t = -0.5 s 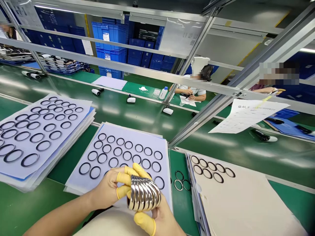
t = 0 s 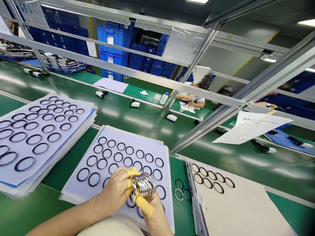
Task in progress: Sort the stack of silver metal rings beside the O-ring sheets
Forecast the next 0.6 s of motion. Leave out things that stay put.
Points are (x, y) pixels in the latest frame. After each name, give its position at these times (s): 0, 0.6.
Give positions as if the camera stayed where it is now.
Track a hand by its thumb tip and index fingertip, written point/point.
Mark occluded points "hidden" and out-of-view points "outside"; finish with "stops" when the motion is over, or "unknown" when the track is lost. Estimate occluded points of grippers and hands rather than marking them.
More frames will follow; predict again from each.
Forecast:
stack of silver metal rings: (143, 186) (164, 155)
left hand: (132, 183)/(140, 187) (126, 180)/(133, 171)
right hand: (138, 201)/(135, 186) (160, 156)/(159, 156)

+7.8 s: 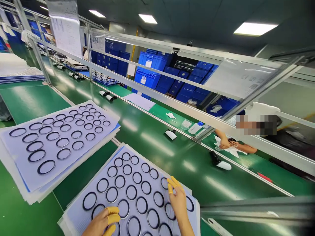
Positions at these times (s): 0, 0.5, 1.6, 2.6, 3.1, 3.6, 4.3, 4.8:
stack of silver metal rings: hidden hidden outside (182, 230) (170, 211) (182, 216) outside outside
silver metal ring: hidden (173, 214) outside outside hidden hidden hidden hidden
silver metal ring: hidden hidden hidden hidden (150, 193) (154, 194) outside outside
right hand: (167, 184)/(167, 181) outside/(186, 232) outside unknown

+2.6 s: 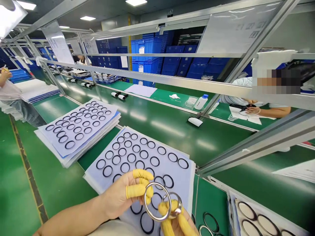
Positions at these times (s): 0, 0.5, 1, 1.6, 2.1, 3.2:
stack of silver metal rings: (162, 169) (159, 163) (162, 161) (156, 171) (141, 165) (139, 149)
silver metal ring: hidden (143, 154) (145, 153) (131, 159) (136, 164) hidden
left hand: (148, 188)/(152, 181) (144, 161)/(145, 158) (148, 154)/(149, 153) (125, 153)/(130, 157) (130, 155)/(130, 162) (117, 137)/(119, 143)

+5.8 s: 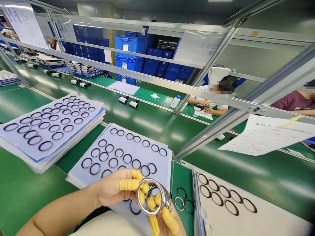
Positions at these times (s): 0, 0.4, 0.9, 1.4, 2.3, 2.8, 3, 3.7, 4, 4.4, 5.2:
stack of silver metal rings: (155, 196) (175, 217) (169, 224) (168, 227) outside outside outside outside outside outside outside
left hand: (141, 182)/(143, 188) (157, 198)/(158, 195) (166, 211)/(182, 215) (177, 225)/outside outside (174, 235)/outside outside outside outside outside outside
right hand: (163, 209)/(156, 199) outside/(164, 225) outside outside/(159, 233) outside outside outside outside outside/(177, 221) outside/(172, 214) outside

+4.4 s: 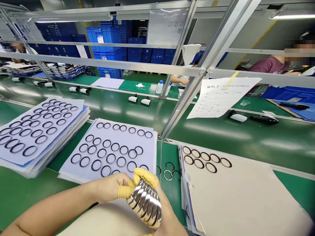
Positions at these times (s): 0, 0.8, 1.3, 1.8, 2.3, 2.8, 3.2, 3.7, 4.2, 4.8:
stack of silver metal rings: (145, 203) (145, 190) (147, 192) (144, 188) (154, 190) (152, 198) (148, 193) (146, 193) (151, 194) (157, 193)
left hand: (142, 199)/(133, 207) (141, 185)/(142, 195) (139, 186)/(141, 196) (121, 199)/(121, 203) (140, 213)/(145, 215) (148, 193)/(143, 200) (148, 187)/(144, 195) (144, 183)/(146, 193) (129, 197)/(124, 200) (144, 185)/(150, 207)
right hand: outside/(136, 174) (137, 222)/(129, 212) (136, 222)/(121, 200) (130, 207)/(128, 194) (151, 233)/(139, 168) (142, 231)/(141, 168) (137, 222)/(141, 170) (145, 235)/(127, 201) (147, 232)/(128, 193) outside/(144, 166)

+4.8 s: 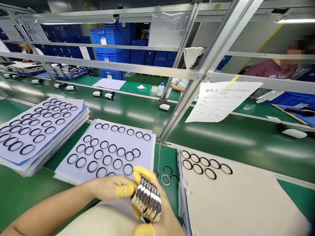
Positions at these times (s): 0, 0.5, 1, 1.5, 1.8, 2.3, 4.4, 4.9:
stack of silver metal rings: (147, 199) (141, 194) (140, 204) (147, 214) (147, 222) (128, 215) hidden (139, 169)
left hand: (133, 191)/(140, 214) (139, 188)/(139, 199) (125, 196)/(119, 204) (133, 205)/(144, 221) (145, 229)/(140, 222) (126, 208)/(130, 218) unknown
right hand: outside/(136, 170) (136, 233)/(128, 202) outside/(124, 203) outside/(132, 180) outside/(135, 181) outside/(129, 176) (221, 178)/(223, 177) (152, 177)/(144, 179)

